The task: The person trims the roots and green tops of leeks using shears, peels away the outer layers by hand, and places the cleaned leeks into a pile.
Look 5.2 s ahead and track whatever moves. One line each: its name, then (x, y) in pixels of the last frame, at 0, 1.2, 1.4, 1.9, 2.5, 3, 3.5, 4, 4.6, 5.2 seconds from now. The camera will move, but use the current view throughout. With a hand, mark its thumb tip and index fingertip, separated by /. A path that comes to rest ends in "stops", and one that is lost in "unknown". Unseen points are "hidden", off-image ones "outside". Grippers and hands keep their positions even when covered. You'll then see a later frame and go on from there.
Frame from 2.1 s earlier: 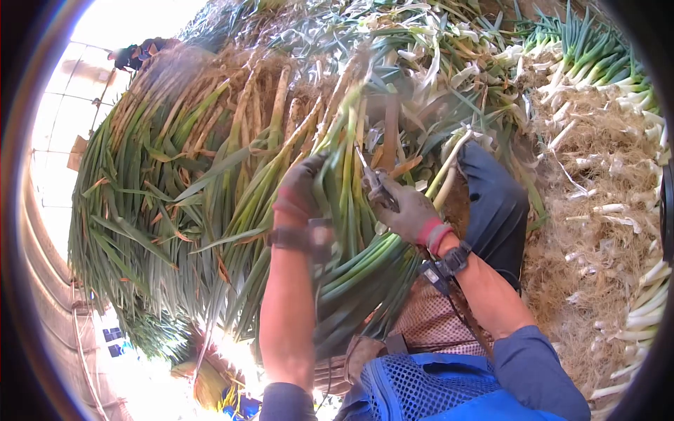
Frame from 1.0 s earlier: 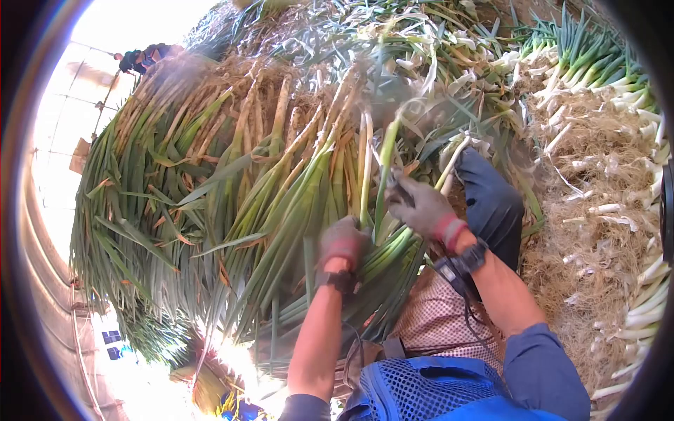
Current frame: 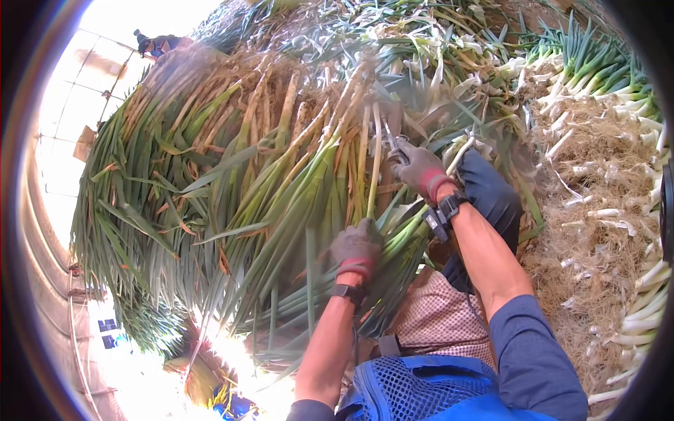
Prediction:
metal trimming tool with hose: (396, 148) (382, 227) (380, 184) (383, 174) (387, 171) (430, 198) (373, 202) (362, 126) (383, 142) (404, 232)
slender yellowish leek: hidden (355, 204) (356, 197) (366, 196) (377, 223) (407, 233) (408, 216) stops
thick leek: (321, 162) (321, 162) (321, 162) (321, 162) (321, 162) (321, 162) (323, 167) (323, 177) (353, 202) (372, 212)
left hand: (376, 237)/(367, 223) (241, 184)/(222, 176) (355, 204)/(347, 194) (373, 208)/(358, 206) (385, 235)/(369, 232) (405, 253)/(394, 250) (322, 195)/(305, 186) (333, 199)/(310, 185) (360, 227)/(341, 215) (373, 225)/(356, 216)
right hand: (395, 169)/(399, 142) (389, 254)/(388, 217) (385, 208)/(387, 176) (385, 193)/(390, 163) (389, 189)/(394, 160) (423, 225)/(433, 190) (373, 229)/(378, 193) (359, 145)/(368, 118) (379, 162)/(388, 136) (403, 255)/(409, 224)

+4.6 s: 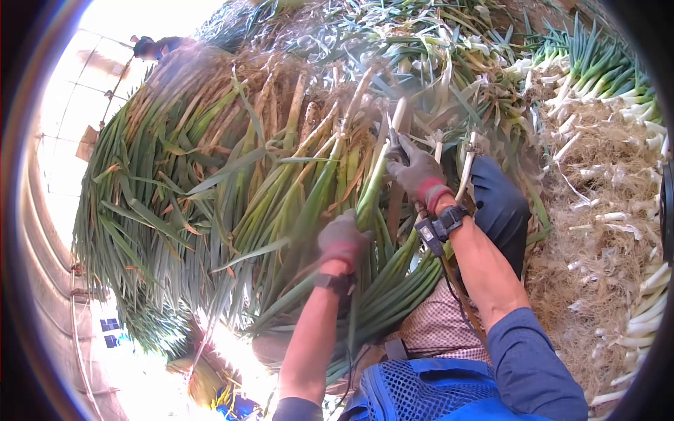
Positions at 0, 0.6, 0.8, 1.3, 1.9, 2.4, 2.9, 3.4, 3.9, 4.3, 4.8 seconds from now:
metal trimming tool with hose: (395, 145) (417, 236) (420, 236) (423, 229) (407, 228) (384, 220) (376, 149) (378, 151) (382, 197) (388, 168) (397, 164)
thick leek: (365, 206) (385, 216) (388, 214) (402, 211) (405, 203) stops
long leafy leek: (327, 174) (327, 174) (327, 174) (327, 174) (325, 180) (341, 199) (351, 198) (366, 200) (367, 213) (377, 229) (401, 238)
left hand: (371, 231)/(352, 219) (384, 229)/(366, 220) (381, 220)/(372, 222) (388, 207)/(384, 210) (325, 187)/(312, 180) (342, 223)/(341, 211) (351, 231)/(351, 215) (359, 247)/(361, 237) (363, 256)/(366, 247) (377, 273)/(379, 260) (402, 290)/(400, 278)
right hand: (392, 165)/(400, 139) (416, 260)/(421, 228) (419, 267)/(422, 234) (426, 262)/(431, 228) (414, 260)/(416, 223) (389, 254)/(390, 215) (381, 172)/(385, 144) (380, 167)/(385, 142) (393, 222)/(392, 185) (394, 194)/(396, 162) (401, 183)/(403, 155)

